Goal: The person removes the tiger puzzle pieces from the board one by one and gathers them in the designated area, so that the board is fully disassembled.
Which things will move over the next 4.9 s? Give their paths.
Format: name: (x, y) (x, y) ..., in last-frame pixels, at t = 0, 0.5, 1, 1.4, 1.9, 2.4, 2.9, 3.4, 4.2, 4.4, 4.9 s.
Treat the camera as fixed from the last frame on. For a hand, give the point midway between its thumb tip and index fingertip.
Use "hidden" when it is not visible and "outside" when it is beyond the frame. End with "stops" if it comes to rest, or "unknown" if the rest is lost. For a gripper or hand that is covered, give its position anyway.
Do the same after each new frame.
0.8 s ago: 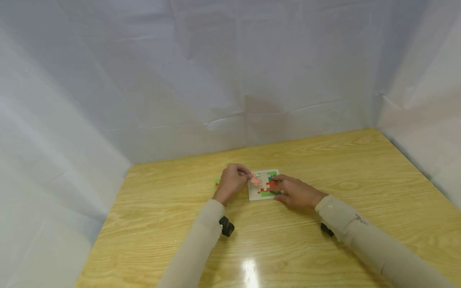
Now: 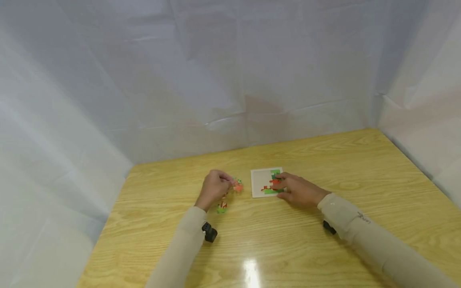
red, white and green puzzle piece: (268, 190) (268, 190) (268, 190) (268, 190) (268, 190) (268, 190) (268, 190) (268, 190) (266, 191) (266, 190) (253, 188)
left hand: (228, 181) (224, 187) (225, 188) (226, 187) (242, 186) (252, 189) (254, 191) (254, 191) (254, 190) (253, 189) (240, 186)

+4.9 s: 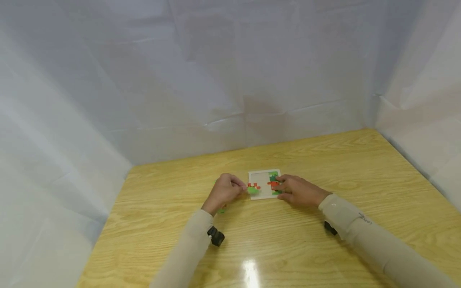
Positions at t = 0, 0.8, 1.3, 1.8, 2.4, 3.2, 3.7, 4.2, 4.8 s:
red, white and green puzzle piece: (253, 188) (236, 199) (236, 203) stops
left hand: (240, 187) (222, 198) (222, 203) (223, 203) (223, 204) (239, 189) (256, 184) (261, 183) (261, 183)
right hand: (268, 191) (274, 189) (275, 189) (275, 190) (274, 192) (269, 197) (267, 198) stops

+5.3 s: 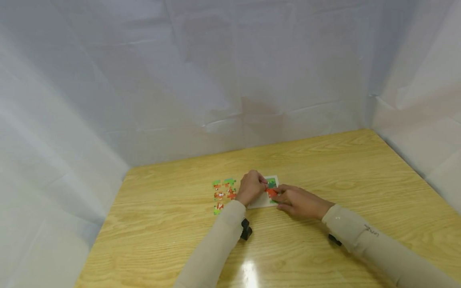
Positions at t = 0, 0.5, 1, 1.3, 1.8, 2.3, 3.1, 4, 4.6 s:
white square puzzle board: (263, 192) (263, 192) (263, 192) (263, 192) (267, 187) (273, 183) (275, 182) (271, 183) (267, 186)
green and teal puzzle piece: (272, 183) (272, 184) (271, 182) (269, 179) (256, 176) (245, 178) (244, 180) hidden hidden
left hand: (260, 184) (260, 184) (261, 183) (258, 181) (246, 176) (237, 178) (236, 181) (246, 180) (262, 184)

